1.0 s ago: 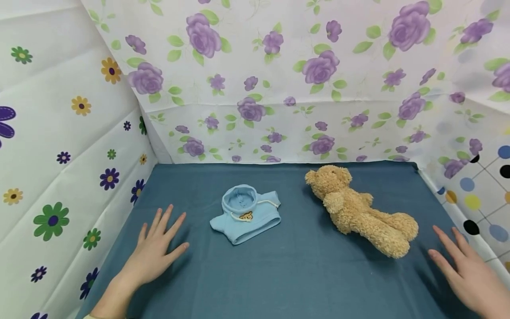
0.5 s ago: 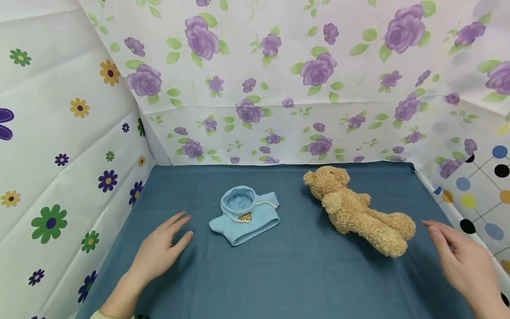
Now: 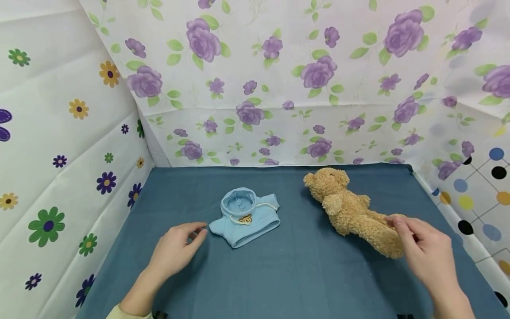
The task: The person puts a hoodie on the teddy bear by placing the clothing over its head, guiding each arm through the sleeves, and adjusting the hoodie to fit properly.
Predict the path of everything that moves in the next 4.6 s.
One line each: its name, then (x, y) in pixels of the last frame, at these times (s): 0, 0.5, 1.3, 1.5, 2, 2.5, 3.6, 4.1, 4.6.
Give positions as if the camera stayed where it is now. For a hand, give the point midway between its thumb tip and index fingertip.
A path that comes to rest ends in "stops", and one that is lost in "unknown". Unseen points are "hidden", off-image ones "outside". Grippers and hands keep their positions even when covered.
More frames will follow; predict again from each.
light blue toy hoodie: (245, 219) (245, 219) (245, 219) (246, 219) (247, 219) (247, 218) (252, 217) (254, 217) (274, 202)
left hand: (207, 227) (222, 232) (236, 232) (235, 231) (232, 235) (229, 229) (229, 225) (235, 225) (255, 204)
right hand: (384, 217) (323, 224) (273, 213) (269, 217) (268, 219) (269, 218) (272, 221) (274, 217) (289, 188)

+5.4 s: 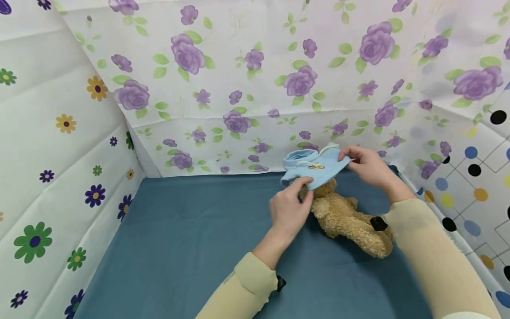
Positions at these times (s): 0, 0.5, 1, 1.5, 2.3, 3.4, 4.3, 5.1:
light blue toy hoodie: (316, 167) (324, 180) (321, 184) (318, 186) (286, 195) (269, 199) (255, 198) (256, 197)
tan teddy bear: (344, 218) (344, 218) (343, 220) (333, 222) (283, 232) (263, 240) (256, 238) (258, 238)
left hand: (308, 182) (332, 196) (324, 200) (312, 201) (265, 203) (249, 208) (238, 207) (238, 206)
right hand: (336, 161) (340, 183) (338, 192) (336, 198) (302, 217) (285, 216) (272, 216) (271, 211)

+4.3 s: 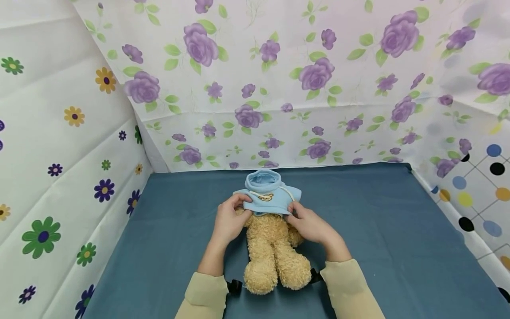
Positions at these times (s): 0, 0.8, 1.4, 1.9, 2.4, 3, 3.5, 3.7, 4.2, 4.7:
light blue toy hoodie: (267, 195) (267, 195) (269, 194) (271, 192) (273, 181) (273, 163) (275, 178) (272, 178) stops
left hand: (249, 204) (249, 203) (249, 197) (252, 192) (252, 180) (252, 170) (257, 180) (255, 181) (250, 185) (255, 190)
right hand: (284, 214) (283, 208) (288, 203) (290, 201) (290, 183) (294, 166) (290, 175) (284, 178) (290, 184) (286, 195)

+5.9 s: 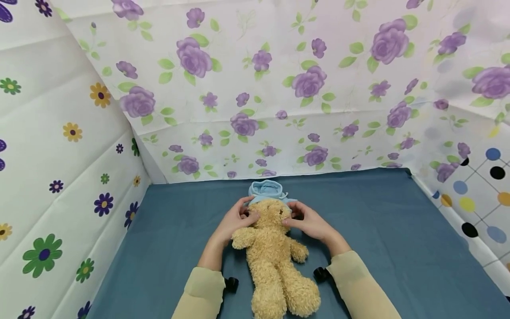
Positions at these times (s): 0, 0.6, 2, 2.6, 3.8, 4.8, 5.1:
light blue toy hoodie: (268, 191) (266, 194) (265, 203) (264, 206) (264, 203) (268, 202) (270, 203)
tan teddy bear: (270, 250) (267, 252) (265, 254) (263, 253) (265, 250) (270, 240) (273, 234)
left hand: (253, 203) (252, 212) (250, 223) (248, 224) (246, 220) (250, 218) (253, 217)
right hand: (281, 211) (275, 216) (277, 223) (275, 227) (279, 222) (283, 216) (285, 220)

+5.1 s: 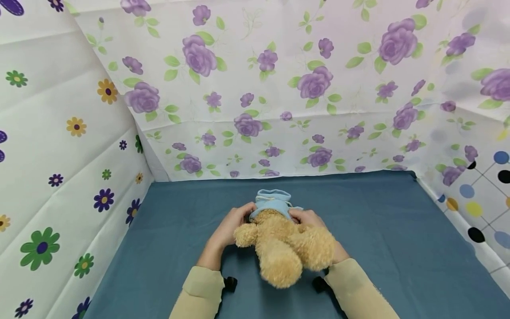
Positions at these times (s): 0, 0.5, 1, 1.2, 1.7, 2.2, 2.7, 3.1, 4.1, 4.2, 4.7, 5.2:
light blue toy hoodie: (273, 203) (271, 205) (272, 205) (273, 203) (274, 201) (273, 200) (272, 200) (276, 201) (270, 210) stops
tan teddy bear: (276, 235) (274, 251) (277, 249) (276, 246) (277, 243) (276, 242) (274, 242) (274, 242) (272, 246) (269, 248) (271, 245) (269, 237)
left hand: (255, 217) (249, 219) (250, 218) (252, 216) (255, 212) (256, 210) (252, 206) (260, 209) (251, 228) (248, 231) (252, 235) (250, 226)
right hand: (288, 221) (288, 226) (292, 221) (293, 220) (296, 217) (285, 215) (278, 214) (278, 218) (279, 225) (276, 227) (281, 232) (284, 224)

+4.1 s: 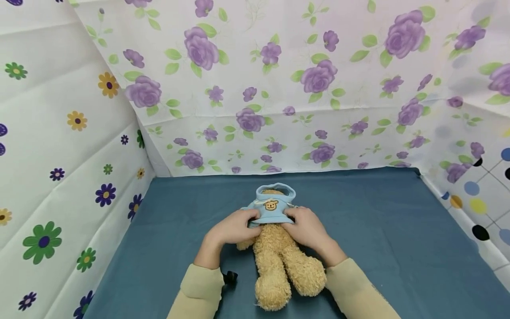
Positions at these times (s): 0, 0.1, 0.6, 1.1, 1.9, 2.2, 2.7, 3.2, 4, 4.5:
tan teddy bear: (274, 242) (270, 244) (273, 241) (271, 233) (272, 232) (272, 227) stops
left hand: (253, 225) (249, 227) (253, 231) (252, 222) (252, 220) (251, 217) (248, 215) (248, 215) (247, 210) (250, 205)
right hand: (281, 221) (278, 224) (283, 228) (285, 221) (290, 222) (287, 221) (289, 223) (292, 225) (284, 219) (285, 213)

